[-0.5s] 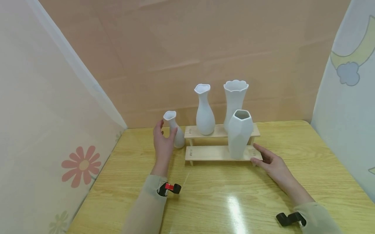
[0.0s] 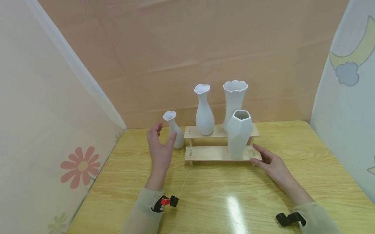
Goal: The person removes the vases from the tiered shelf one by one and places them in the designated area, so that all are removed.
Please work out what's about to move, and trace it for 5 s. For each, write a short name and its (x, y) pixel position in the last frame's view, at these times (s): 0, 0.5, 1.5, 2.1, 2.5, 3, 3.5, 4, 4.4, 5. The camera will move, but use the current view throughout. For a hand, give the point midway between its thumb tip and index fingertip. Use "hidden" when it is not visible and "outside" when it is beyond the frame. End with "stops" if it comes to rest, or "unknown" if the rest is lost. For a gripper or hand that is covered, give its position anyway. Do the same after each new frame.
white faceted vase with pentagonal mouth: (239, 135) (239, 135) (239, 135) (239, 135) (239, 135) (240, 134) (240, 134) (240, 135) (240, 136) (223, 135)
left hand: (171, 129) (188, 131) (228, 131) (240, 128) (241, 127) (244, 128) (245, 129) (244, 129) (244, 130) (227, 129)

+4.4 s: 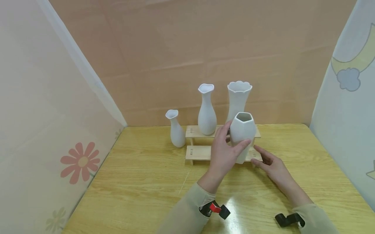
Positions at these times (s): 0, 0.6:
white faceted vase with pentagonal mouth: (242, 137) (226, 135)
left hand: (247, 131) (230, 129)

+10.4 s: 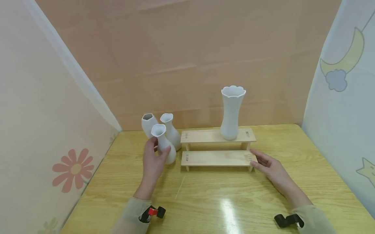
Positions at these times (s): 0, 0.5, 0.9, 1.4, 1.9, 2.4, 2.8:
left hand: (166, 143) (168, 145) (170, 145) (170, 144) (157, 136) (167, 125) (194, 119)

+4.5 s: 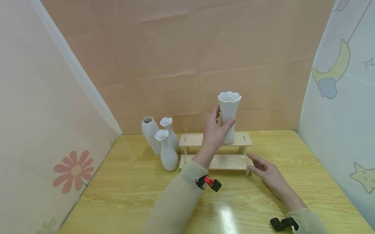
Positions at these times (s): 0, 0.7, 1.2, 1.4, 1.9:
tall white vase with scalloped rim: (229, 118) (229, 118) (229, 119) (229, 120) (222, 130)
left hand: (232, 111) (233, 111) (233, 111) (233, 113) (227, 124)

